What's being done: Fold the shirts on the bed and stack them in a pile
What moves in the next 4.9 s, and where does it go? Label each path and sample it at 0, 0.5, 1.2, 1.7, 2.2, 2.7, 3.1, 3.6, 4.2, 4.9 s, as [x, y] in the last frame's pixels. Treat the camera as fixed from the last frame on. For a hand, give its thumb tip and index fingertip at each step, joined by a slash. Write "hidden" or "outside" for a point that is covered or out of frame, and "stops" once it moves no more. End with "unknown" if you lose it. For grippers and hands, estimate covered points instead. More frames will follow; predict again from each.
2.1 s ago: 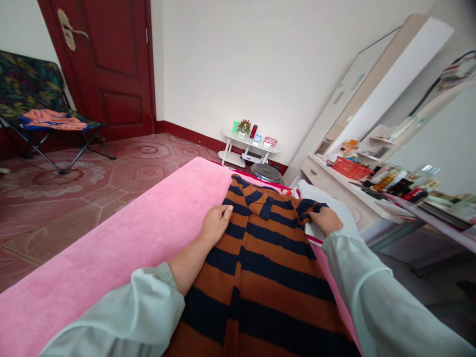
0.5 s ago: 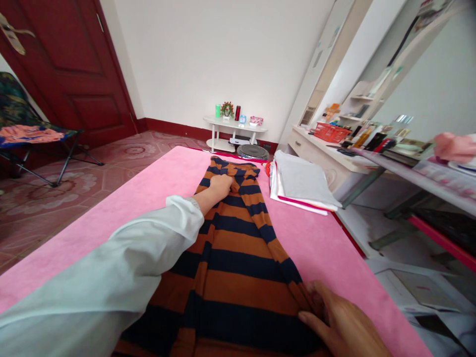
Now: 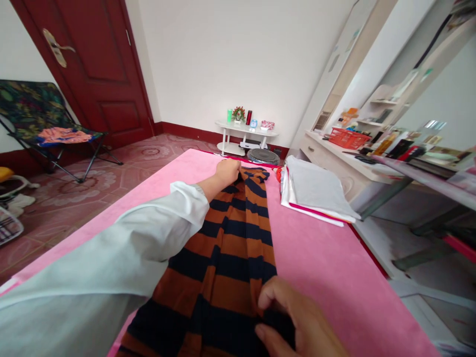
brown and navy striped shirt: [232, 243] [233, 232] [240, 217] [240, 214] [240, 212] [239, 211] [237, 210] [239, 212] [238, 216] [230, 253]
left hand: [236, 170]/[238, 170] [226, 178]/[228, 178] [228, 186]/[231, 186] [224, 185]/[230, 183] [224, 188]/[233, 182] [224, 188]/[233, 184] [224, 186]/[229, 180] [222, 183]/[226, 183] [232, 185]/[231, 174] [222, 212]/[238, 206]
right hand: [269, 333]/[262, 314] [206, 341]/[199, 332] [265, 178]/[265, 173] [269, 169]/[264, 170] [256, 164]/[253, 162] [237, 170]/[236, 171] [231, 164]/[230, 161] [251, 173]/[251, 171] [239, 185]/[242, 177] [265, 237]/[252, 227]

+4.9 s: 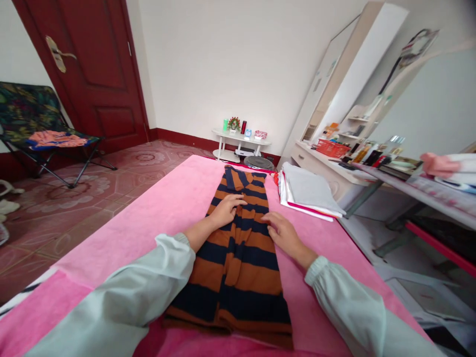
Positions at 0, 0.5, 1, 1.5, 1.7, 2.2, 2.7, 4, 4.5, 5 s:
brown and navy striped shirt: [242, 243] [240, 244] [240, 245] [239, 245] [240, 244] [238, 237] [237, 239] [236, 238] [241, 218] [243, 209]
left hand: [233, 209]/[247, 204] [234, 213]/[241, 216] [239, 220]/[239, 214] [236, 225]/[240, 212] [239, 222]/[239, 217] [244, 209]/[250, 202] [241, 206]/[245, 199] [198, 283]/[216, 282] unknown
right hand: [271, 228]/[261, 220] [272, 243]/[263, 246] [261, 254]/[268, 264] [264, 246]/[265, 254] [267, 234]/[273, 253] [253, 222]/[255, 205] [257, 222]/[259, 208] [285, 282]/[265, 275] unknown

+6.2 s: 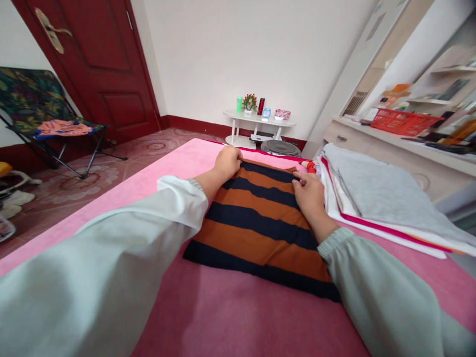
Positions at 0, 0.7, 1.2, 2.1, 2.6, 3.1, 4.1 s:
brown and navy striped shirt: [262, 218] [265, 220] [259, 213] [260, 232] [264, 227] [274, 323] [269, 268]
left hand: [237, 163]/[240, 162] [266, 190]/[261, 177] [230, 211]/[229, 193] [203, 273]/[215, 269] [196, 266]/[210, 255] unknown
right hand: [295, 180]/[293, 173] [277, 184]/[286, 176] [300, 220]/[303, 205] [330, 310]/[318, 314] [342, 298]/[325, 290] outside [284, 233]/[300, 226]

